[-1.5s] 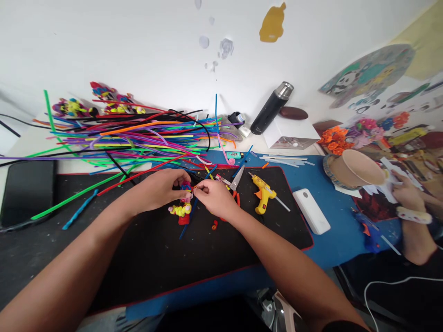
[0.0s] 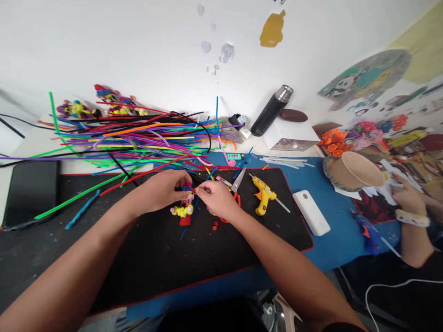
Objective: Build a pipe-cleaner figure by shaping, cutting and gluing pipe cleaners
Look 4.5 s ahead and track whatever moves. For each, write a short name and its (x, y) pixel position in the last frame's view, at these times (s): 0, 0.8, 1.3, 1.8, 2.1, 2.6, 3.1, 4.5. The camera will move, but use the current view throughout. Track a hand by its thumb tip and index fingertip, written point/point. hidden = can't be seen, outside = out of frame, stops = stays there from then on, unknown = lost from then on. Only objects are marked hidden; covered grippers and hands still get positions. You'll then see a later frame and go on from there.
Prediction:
yellow and red pipe-cleaner figure: (185, 207) (185, 208) (185, 208) (185, 208) (184, 208) (185, 208) (184, 210) (194, 187)
left hand: (191, 194)/(190, 187) (191, 194)/(190, 187) (191, 194)/(190, 187) (191, 194)/(190, 187) (192, 193)/(189, 187) (192, 195)/(188, 188) (195, 197)/(188, 187) (188, 167)/(186, 171)
right hand: (197, 190)/(195, 198) (197, 189)/(195, 197) (196, 190)/(194, 197) (196, 190)/(194, 197) (197, 187)/(194, 192) (200, 205)/(200, 203) (189, 221)/(188, 211) (189, 203)/(185, 202)

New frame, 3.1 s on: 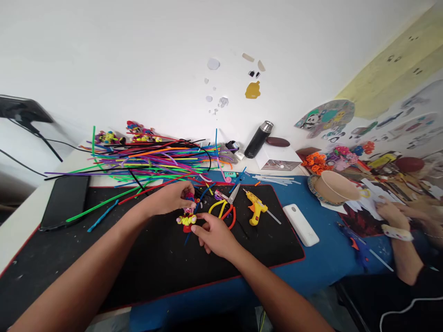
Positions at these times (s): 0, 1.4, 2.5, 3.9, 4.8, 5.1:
yellow and red pipe-cleaner figure: (188, 217) (197, 195) (197, 194) (200, 198) (191, 204) (188, 205)
left hand: (197, 204)/(192, 197) (194, 177)/(192, 182) (193, 181)/(194, 179) (194, 176)/(193, 184) (196, 183)/(193, 189) (197, 185)/(190, 189)
right hand: (191, 227)/(190, 219) (194, 206)/(189, 210) (193, 206)/(188, 209) (200, 210)/(189, 218) (188, 215)/(186, 219) (185, 220)/(183, 223)

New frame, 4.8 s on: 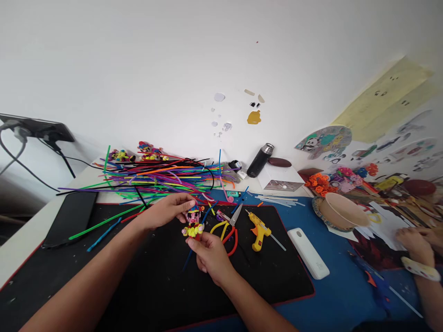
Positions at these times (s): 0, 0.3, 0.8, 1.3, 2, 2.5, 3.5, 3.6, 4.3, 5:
yellow and red pipe-cleaner figure: (193, 225) (190, 226) (191, 234) (190, 234) (189, 238) stops
small red pipe-cleaner coil: hidden hidden (202, 255) (202, 255) (202, 255) (202, 255) hidden hidden (209, 222) (208, 220)
left hand: (199, 204)/(195, 209) (199, 205)/(192, 209) (203, 213)/(195, 216) (198, 214)/(194, 217) (196, 206)/(192, 207) (200, 209)/(197, 210) (202, 252)/(203, 248) (202, 248)/(203, 249) (209, 219)/(205, 226) (210, 217)/(203, 225)
right hand: (189, 237)/(186, 240) (186, 242)/(183, 246) (208, 247)/(207, 255) (208, 252)/(204, 249) (206, 254)/(205, 254) (205, 255)/(205, 254) (207, 248)/(209, 248) (207, 248)/(209, 249) (211, 234)/(209, 238) (212, 217)/(210, 223)

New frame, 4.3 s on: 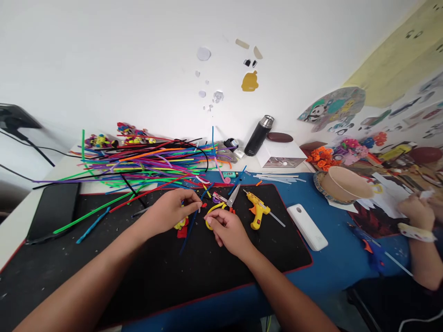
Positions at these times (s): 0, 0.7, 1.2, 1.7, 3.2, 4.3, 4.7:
left hand: (203, 204)/(199, 210) (202, 201)/(197, 210) (203, 204)/(198, 210) (201, 207)/(198, 212) (203, 206)/(198, 211) (203, 210)/(195, 216) (201, 214)/(193, 219)
right hand: (206, 218)/(205, 221) (205, 201)/(204, 207) (204, 202)/(205, 210) (202, 206)/(203, 213) (199, 211)/(199, 218) (204, 207)/(205, 215) (203, 209)/(204, 215)

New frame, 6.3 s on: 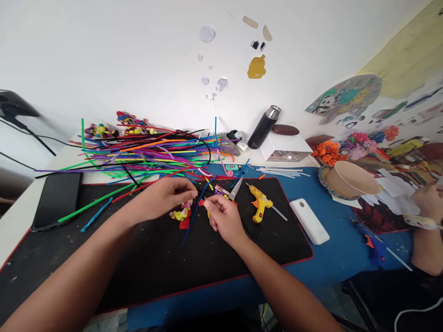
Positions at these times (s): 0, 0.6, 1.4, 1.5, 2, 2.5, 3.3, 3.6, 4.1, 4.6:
left hand: (200, 194)/(193, 201) (189, 181)/(183, 187) (195, 193)/(195, 193) (196, 197)/(199, 193) (199, 194)/(200, 196) (205, 203)/(205, 201) (204, 195)/(204, 191) (205, 193)/(206, 190) (209, 197)/(205, 204) (202, 203)/(200, 200)

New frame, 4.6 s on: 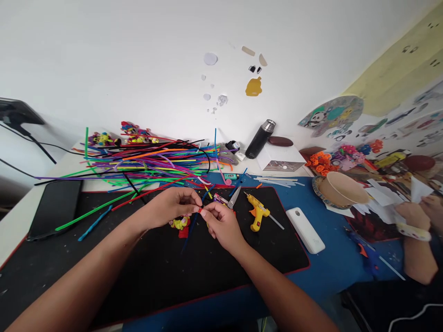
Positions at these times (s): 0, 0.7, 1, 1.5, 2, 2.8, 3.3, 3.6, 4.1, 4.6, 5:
small red pipe-cleaner coil: (201, 208) (181, 194) (188, 197) (193, 197) (194, 199) (194, 200) (194, 200) (194, 200) (194, 200) (195, 195) (199, 202)
left hand: (203, 212)/(201, 208) (185, 194)/(180, 196) (188, 196)/(186, 197) (191, 195)/(191, 199) (191, 196)/(193, 201) (190, 197)/(193, 200) (190, 197)/(193, 200) (190, 198)/(193, 201) (190, 197)/(193, 201) (193, 193)/(193, 196) (196, 200)/(196, 204)

